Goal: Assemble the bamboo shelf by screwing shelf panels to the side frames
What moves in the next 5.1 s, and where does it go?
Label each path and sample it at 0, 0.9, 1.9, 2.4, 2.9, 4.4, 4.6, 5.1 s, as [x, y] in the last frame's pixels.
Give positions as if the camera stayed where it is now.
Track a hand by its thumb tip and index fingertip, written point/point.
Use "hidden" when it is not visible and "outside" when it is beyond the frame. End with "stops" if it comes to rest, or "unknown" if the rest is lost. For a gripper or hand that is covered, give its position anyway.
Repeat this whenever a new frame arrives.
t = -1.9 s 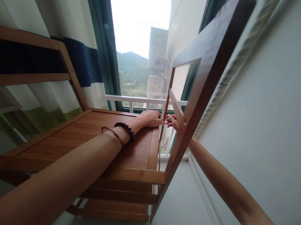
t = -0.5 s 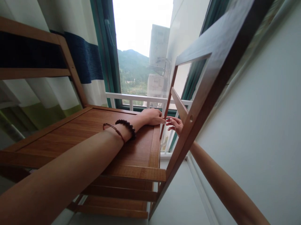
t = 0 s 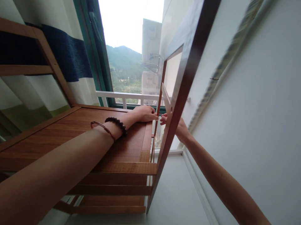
right hand: [163, 118]/[162, 115] [161, 124]/[159, 122] [162, 104]/[163, 107] [163, 116]/[161, 115] [162, 121]/[160, 119] [160, 117]/[159, 115] [160, 120]/[160, 119] [163, 119]/[161, 114]

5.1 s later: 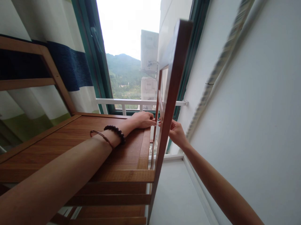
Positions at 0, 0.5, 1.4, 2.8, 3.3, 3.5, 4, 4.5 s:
small L-shaped hex key: hidden hidden hidden [161, 122] [160, 116] [160, 117] [161, 123] [160, 116]
left hand: [156, 124]/[151, 123] [157, 124]/[151, 125] [157, 124]/[152, 124] [156, 124]/[155, 120] [156, 123]/[154, 123] stops
right hand: [161, 125]/[159, 121] [161, 111]/[160, 113] [161, 126]/[158, 122] [161, 127]/[161, 123] [161, 111]/[160, 113] [160, 114]/[159, 113] [160, 128]/[159, 122] [159, 111]/[158, 111]

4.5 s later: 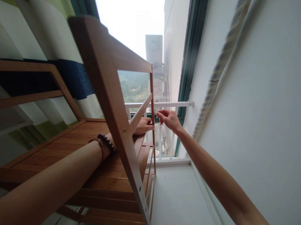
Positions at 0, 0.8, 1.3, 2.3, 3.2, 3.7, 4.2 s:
small L-shaped hex key: [157, 119] [157, 125] [156, 125] [157, 124] [156, 126] [156, 121] [157, 124]
right hand: [156, 114]/[156, 114] [156, 127]/[156, 132] [155, 127]/[155, 126] [158, 120]/[158, 124] [156, 133]/[156, 129] [156, 117]/[156, 121] [158, 122]/[156, 127]

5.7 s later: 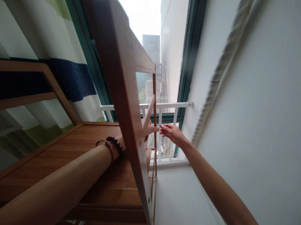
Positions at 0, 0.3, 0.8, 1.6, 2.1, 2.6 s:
right hand: [162, 127]/[161, 128] [161, 134]/[160, 137] [160, 135]/[160, 128] [160, 121]/[159, 129] [159, 121]/[159, 125] [161, 132]/[158, 132]

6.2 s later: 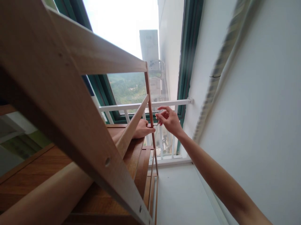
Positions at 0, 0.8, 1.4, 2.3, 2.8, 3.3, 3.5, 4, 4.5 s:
small L-shaped hex key: [158, 122] [157, 129] [157, 124] [155, 127] [157, 124] [158, 128] [157, 128] [157, 124] [157, 122]
right hand: [156, 115]/[156, 112] [157, 140]/[158, 129] [155, 119]/[156, 120] [158, 131]/[155, 127] [156, 119]/[156, 118] [157, 132]/[156, 130] [156, 131]/[157, 125] [155, 119]/[156, 123] [156, 120]/[155, 123]

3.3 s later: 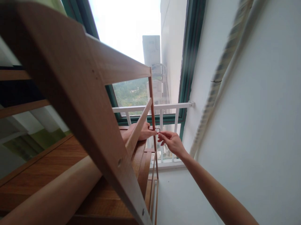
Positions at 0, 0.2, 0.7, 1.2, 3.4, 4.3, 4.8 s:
right hand: [159, 134]/[157, 133] [158, 134]/[159, 128] [157, 122]/[158, 125] [158, 123]/[157, 126] [160, 137]/[156, 131] [160, 138]/[159, 131] [158, 127]/[157, 127]

